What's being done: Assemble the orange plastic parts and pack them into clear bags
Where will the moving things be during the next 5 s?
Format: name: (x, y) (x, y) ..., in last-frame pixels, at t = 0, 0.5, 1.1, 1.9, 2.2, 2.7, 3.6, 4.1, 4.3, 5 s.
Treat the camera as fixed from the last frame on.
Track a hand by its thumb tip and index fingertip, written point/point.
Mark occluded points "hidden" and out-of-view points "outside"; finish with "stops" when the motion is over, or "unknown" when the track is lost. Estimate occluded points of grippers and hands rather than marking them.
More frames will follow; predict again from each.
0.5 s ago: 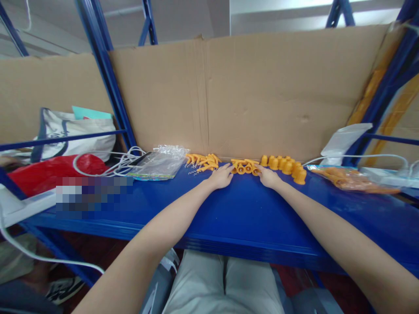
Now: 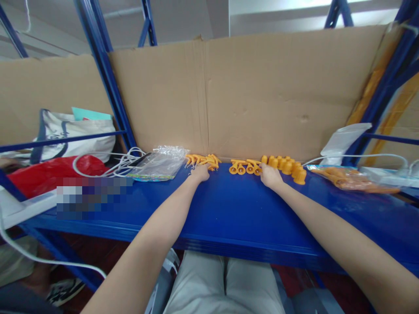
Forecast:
orange T-handle corkscrew: hidden hidden (213, 157) (226, 172) (232, 177) (232, 178) (232, 177) (232, 175) (231, 174) (229, 170)
orange bell-shaped plastic sleeve: hidden hidden hidden hidden hidden hidden (271, 172) (269, 167) (262, 168) (252, 169)
left hand: (207, 173)/(212, 165) (210, 170)/(210, 170) (218, 156)/(217, 158) (225, 169)/(226, 167) (232, 180)/(232, 176) (231, 180)/(230, 179) (231, 180)/(228, 179) (233, 177)/(231, 174) (233, 176)/(231, 173) (230, 172)/(228, 169)
right hand: (262, 172)/(260, 167) (260, 172)/(256, 166) (259, 173)/(256, 169) (258, 173)/(256, 170) (259, 173)/(256, 170) (276, 166)/(277, 161) (272, 166)/(274, 161) (269, 169)/(265, 168) (265, 169)/(257, 166) (254, 170)/(245, 166)

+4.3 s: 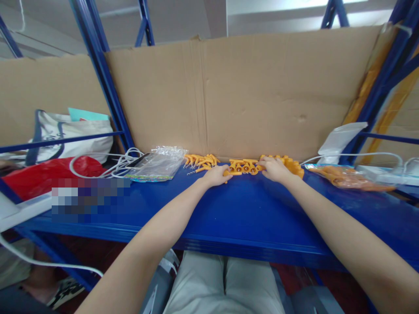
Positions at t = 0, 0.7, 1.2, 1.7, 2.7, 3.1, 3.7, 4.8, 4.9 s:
orange bell-shaped plastic sleeve: (261, 167) (250, 168) (246, 171) stops
right hand: (264, 169)/(255, 166) (252, 170)/(244, 166) (246, 172)/(238, 169) (250, 172)/(246, 165) (248, 163)/(251, 176) (248, 172)/(250, 172) (248, 170)/(250, 171) (249, 168)/(250, 173) (249, 166)/(251, 174)

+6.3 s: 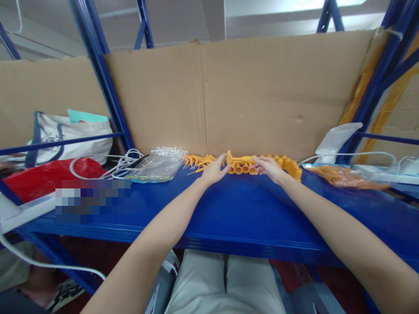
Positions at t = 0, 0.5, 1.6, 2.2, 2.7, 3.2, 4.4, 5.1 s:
orange T-handle corkscrew: (232, 160) (247, 161) (247, 160) (247, 160) (247, 160) (247, 160) hidden hidden
clear plastic bag with colorful header: (158, 164) (158, 164) (158, 164) (158, 163) (165, 153) (217, 155) (232, 171) (233, 172)
left hand: (228, 166)/(228, 157) (227, 170)/(228, 167) (212, 161)/(212, 157) (183, 171)/(176, 169) (192, 163)/(184, 154) (214, 168)/(225, 161) (233, 175)/(227, 170) (231, 183)/(225, 173)
right hand: (251, 156)/(250, 161) (252, 167)/(251, 159) (251, 173)/(248, 156) stops

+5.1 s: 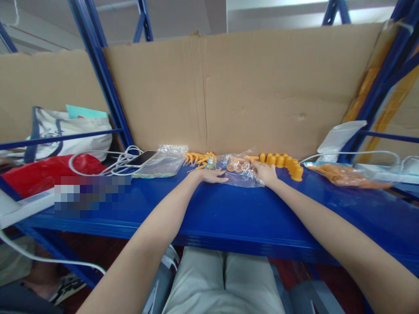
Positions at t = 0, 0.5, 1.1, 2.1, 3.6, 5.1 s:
orange T-handle corkscrew: hidden (257, 151) (249, 150) (248, 175) (231, 173) (223, 177)
orange bell-shaped plastic sleeve: hidden (263, 164) (266, 151) (260, 165) (248, 170) (238, 175)
left hand: (231, 181)/(225, 171) (229, 183)/(226, 172) (227, 185)/(225, 171) (221, 183)/(221, 172) (210, 164)/(214, 164) unknown
right hand: (252, 169)/(250, 166) (261, 155)/(259, 153) (265, 144)/(267, 146) (261, 166)/(262, 162) (250, 168)/(247, 164) (239, 176)/(240, 174)

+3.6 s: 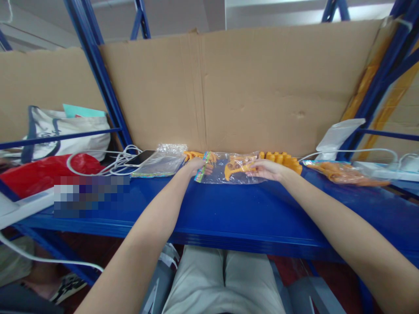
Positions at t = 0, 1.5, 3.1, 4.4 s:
orange T-handle corkscrew: (230, 172) (222, 175) (214, 177) (208, 177)
orange bell-shaped plastic sleeve: (247, 168) (237, 173) (231, 180) (226, 178)
right hand: (249, 167)/(246, 162) (238, 174)/(239, 173) (236, 182)/(231, 178) (263, 169)/(258, 163)

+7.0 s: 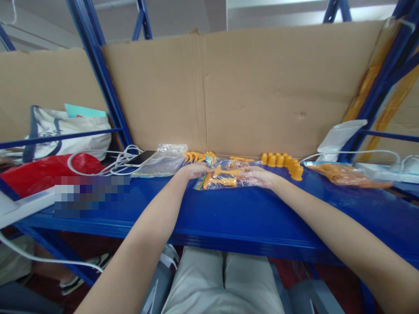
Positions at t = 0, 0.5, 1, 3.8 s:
clear plastic bag with colorful header: (231, 174) (234, 177) (235, 178) (219, 177)
assembled orange corkscrew: (228, 172) (229, 172) (227, 174) (216, 172)
left hand: (217, 172)/(219, 167) (219, 172)/(222, 169) (218, 169)/(221, 169) (203, 173)/(204, 168)

